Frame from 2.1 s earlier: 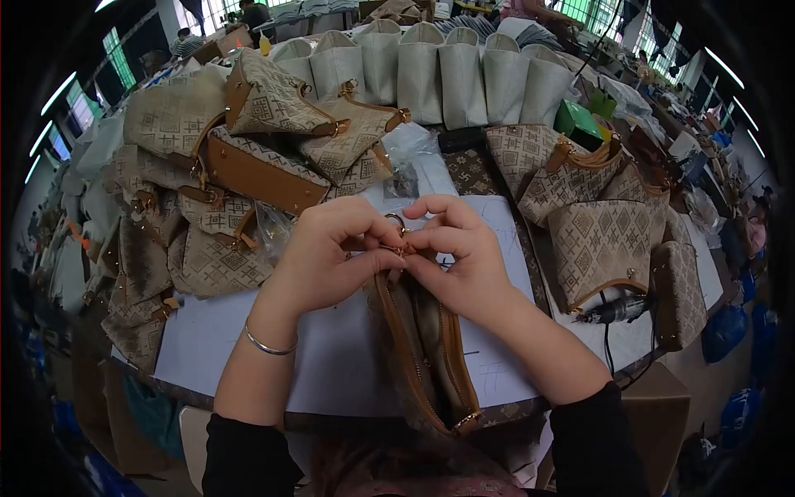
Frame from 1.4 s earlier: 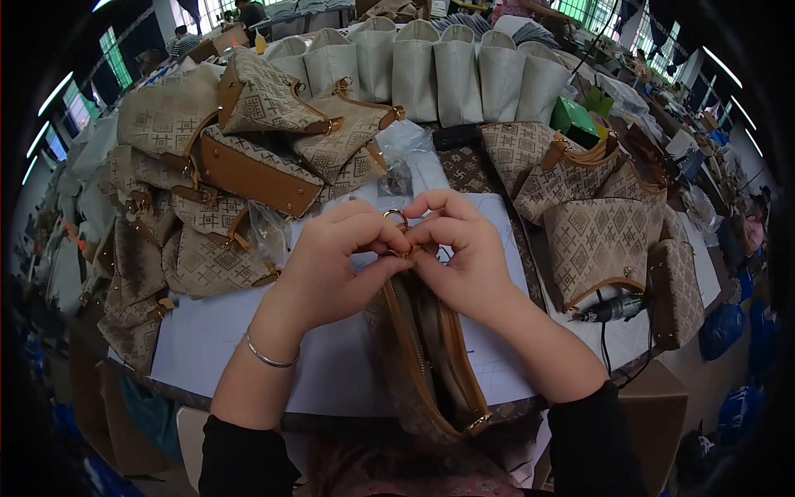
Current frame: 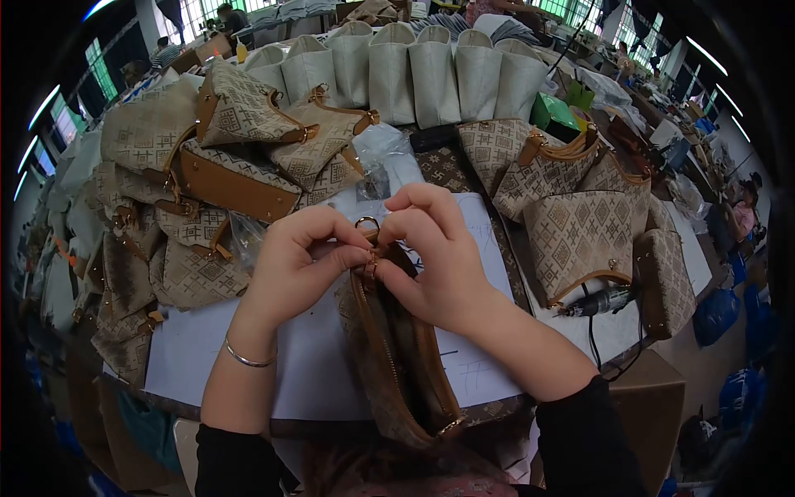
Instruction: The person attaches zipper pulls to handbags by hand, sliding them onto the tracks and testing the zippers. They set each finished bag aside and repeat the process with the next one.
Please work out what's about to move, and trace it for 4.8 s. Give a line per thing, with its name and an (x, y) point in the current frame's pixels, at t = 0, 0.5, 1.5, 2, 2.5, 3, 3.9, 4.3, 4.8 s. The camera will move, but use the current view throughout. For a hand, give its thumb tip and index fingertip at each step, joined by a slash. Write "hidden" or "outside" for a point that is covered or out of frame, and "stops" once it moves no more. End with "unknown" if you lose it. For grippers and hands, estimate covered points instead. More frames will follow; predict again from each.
beige patterned handbag with tan trim: (395, 348) (396, 354) (335, 304) (320, 329) (319, 331) (299, 320) (170, 95) stops
beige patterned handbag with tan trim: (542, 174) (542, 174) (542, 174) (542, 174) (542, 174) (542, 174) (537, 179) (485, 155) (365, 338)
gold zipper pull: (374, 257) (365, 278) (342, 334) (341, 396) (339, 419) hidden hidden hidden hidden
left hand: (362, 255)/(359, 248) (359, 233)/(352, 240) (257, 193)/(255, 165) (249, 258)/(239, 222) (275, 229)/(255, 228) (213, 260)/(218, 238) (192, 154)/(187, 118) (401, 295)/(376, 187) (306, 280)/(306, 261)
right hand: (385, 249)/(387, 237) (370, 284)/(373, 271) (342, 339)/(344, 325) (353, 396)/(345, 391) (353, 425)/(341, 417) (392, 417)/(361, 402) (521, 162)/(536, 146) (507, 228)/(527, 178) (406, 232)/(393, 221)

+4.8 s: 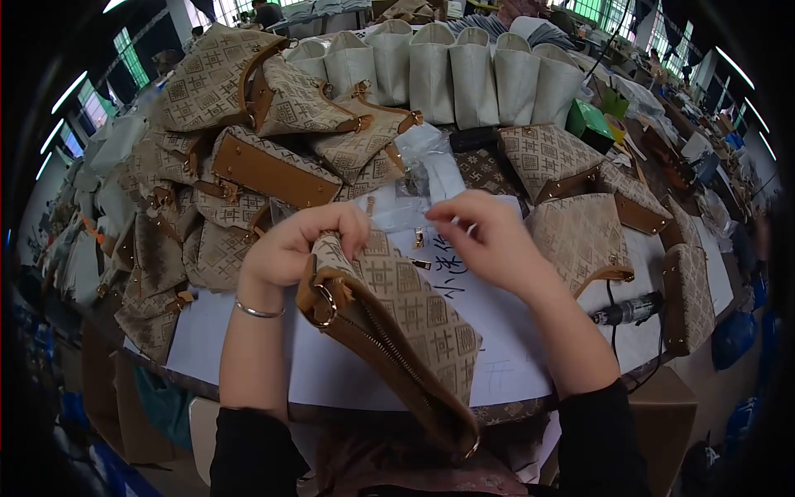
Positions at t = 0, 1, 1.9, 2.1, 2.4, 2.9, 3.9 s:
beige patterned handbag with tan trim: (400, 329) (438, 349) (430, 363) (424, 364) (426, 365) (440, 352) (455, 351)
gold zipper pull: hidden (470, 239) (459, 267) (451, 265) (444, 257) (432, 244) (420, 270)
left hand: (351, 269)/(351, 251) (425, 282)/(422, 225) (419, 272)/(426, 266) (416, 251)/(414, 259) (421, 278)/(418, 257) (412, 260)/(404, 255) (399, 259)/(406, 259)
right hand: (447, 229)/(436, 218) (479, 241)/(461, 223) (455, 246)/(446, 275) (454, 238)/(434, 258) (451, 249)/(432, 244) (433, 255)/(427, 232) (439, 278)/(428, 263)

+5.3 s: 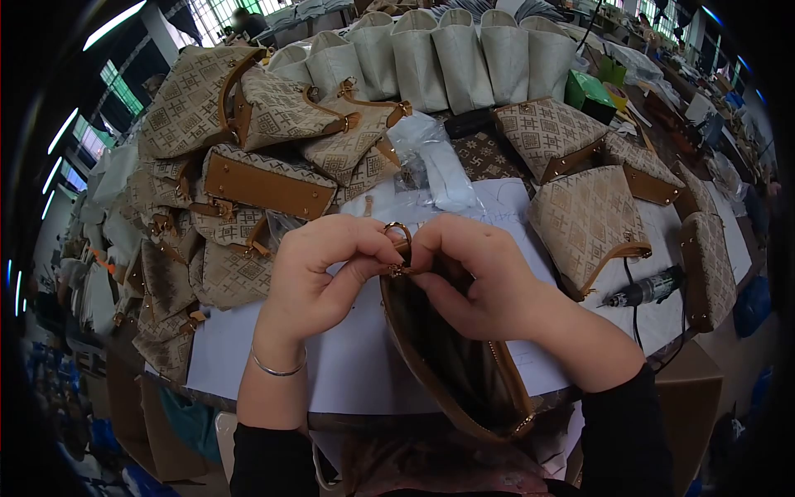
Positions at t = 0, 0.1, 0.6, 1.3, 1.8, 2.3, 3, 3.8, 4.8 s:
beige patterned handbag with tan trim: (457, 354) (458, 355) (466, 354) (464, 358) (461, 358) (463, 356) (461, 359) (457, 360) (291, 336)
gold zipper pull: (400, 271) (401, 273) (417, 269) (422, 272) (422, 287) (419, 261) (418, 285) (412, 295) (382, 407)
left hand: (373, 260)/(386, 257) (376, 262)/(389, 258) (409, 277)/(413, 258) (420, 276)/(426, 259) (417, 275)/(414, 257) (408, 263)/(408, 248) (417, 277)/(422, 261) (399, 250)/(394, 251) (203, 278)/(229, 250)
right hand: (424, 276)/(424, 267) (422, 276)/(423, 268) (427, 267)/(422, 249) (424, 268)/(423, 259) (421, 270)/(425, 262) (420, 269)/(422, 254) (423, 268)/(417, 260) (427, 274)/(416, 267) (387, 419)/(389, 407)

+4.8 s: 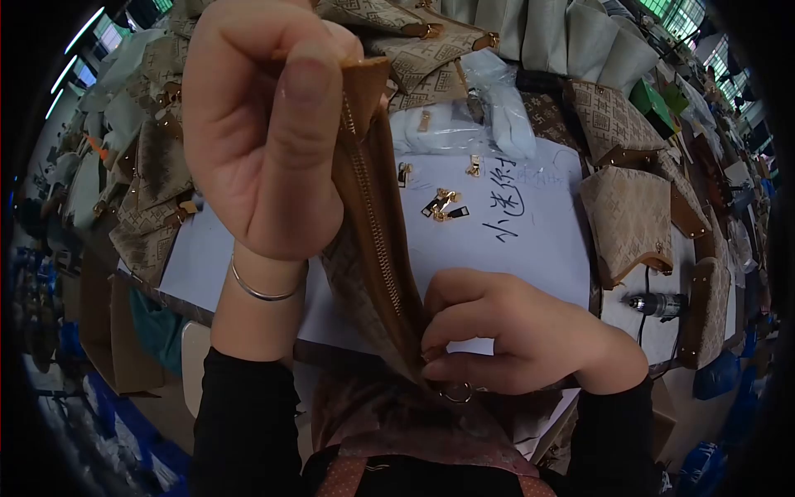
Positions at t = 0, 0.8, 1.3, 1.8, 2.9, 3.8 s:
beige patterned handbag with tan trim: (370, 236) (417, 210) (341, 225) (105, 145) hidden hidden
beige patterned handbag with tan trim: (627, 221) (627, 221) (627, 221) (627, 221) (616, 154) (430, 314)
left hand: (293, 62)/(347, 50) (296, 60)/(345, 59) (268, 153)/(286, 96) (127, 143)/(110, 133) (409, 107)/outside (495, 173)/(513, 163)
right hand: (437, 372)/(437, 357) (424, 368)/(426, 362) (482, 323)/(458, 303) (443, 273)/(427, 241) (676, 135)/(671, 123) (458, 235)/(454, 219)

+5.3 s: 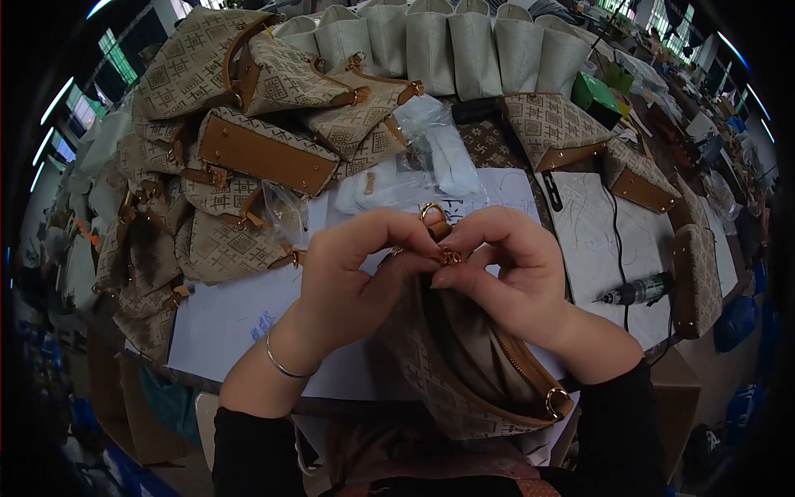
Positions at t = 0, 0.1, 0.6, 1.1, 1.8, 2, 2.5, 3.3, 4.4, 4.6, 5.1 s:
beige patterned handbag with tan trim: (470, 354) (469, 355) (468, 358) (464, 360) (466, 359) (465, 359) (465, 359) (463, 360) (425, 369) stops
gold zipper pull: (450, 257) (453, 259) (452, 266) (452, 272) (458, 269) (457, 265) (458, 255) (431, 279) (425, 273) (432, 276) (437, 290)
left hand: (421, 254)/(427, 246) (420, 255)/(426, 247) (417, 258)/(426, 254) (418, 260)/(430, 256) (419, 258)/(431, 251) (423, 258)/(433, 249) (425, 262)/(431, 250) (418, 267)/(424, 258) (415, 260)/(421, 258) (421, 262)/(424, 262) (435, 301)/(439, 276)
right hand: (448, 280)/(450, 246) (446, 286)/(451, 249) (446, 285)/(455, 256) (441, 291)/(455, 267) (447, 288)/(461, 261) (447, 280)/(456, 259) (449, 273)/(460, 249) (447, 281)/(441, 256) (447, 287)/(453, 277) (446, 287)/(451, 278) (446, 280)/(441, 267)

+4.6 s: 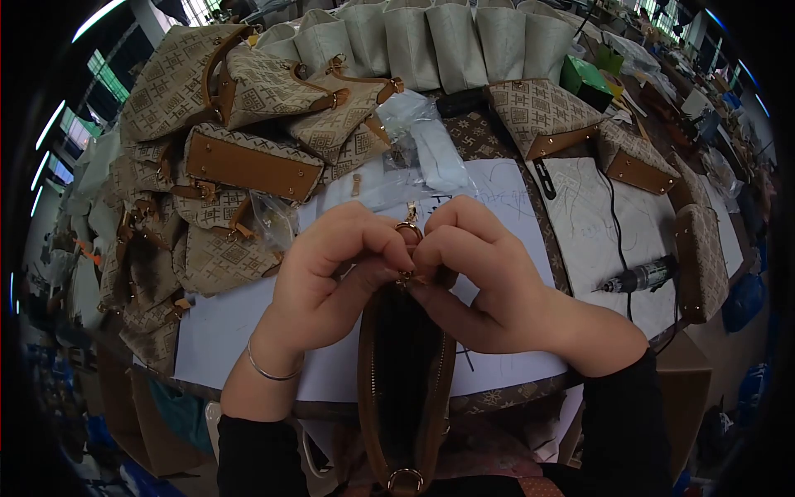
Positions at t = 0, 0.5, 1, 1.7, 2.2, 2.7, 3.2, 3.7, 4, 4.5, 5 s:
beige patterned handbag with tan trim: (405, 373) (405, 373) (408, 376) (407, 378) (418, 373) (415, 374) (296, 265) (309, 284) (310, 285) (247, 304) (79, 254)
gold zipper pull: (407, 278) (415, 291) (420, 292) (416, 285) (423, 279) (392, 328) (365, 370) (374, 353) (368, 345) (296, 334) hidden
left hand: (395, 264)/(397, 264) (414, 303)/(413, 278) (418, 297)/(422, 280) (416, 297)/(404, 274) (418, 287)/(404, 275) (369, 249)/(365, 248) (151, 253)/(173, 218) (304, 201)/(260, 189) (295, 193)/(257, 186) (235, 287)/(230, 242) (104, 259)/(97, 244)
right hand: (424, 288)/(426, 279) (426, 281)/(416, 268) (428, 285)/(421, 271) (429, 284)/(419, 272) (433, 275)/(425, 268) (401, 332)/(403, 314) (376, 383)/(378, 370) (378, 374)/(377, 371) (375, 351)/(370, 349) (386, 291)/(385, 289) (391, 291)/(391, 287)

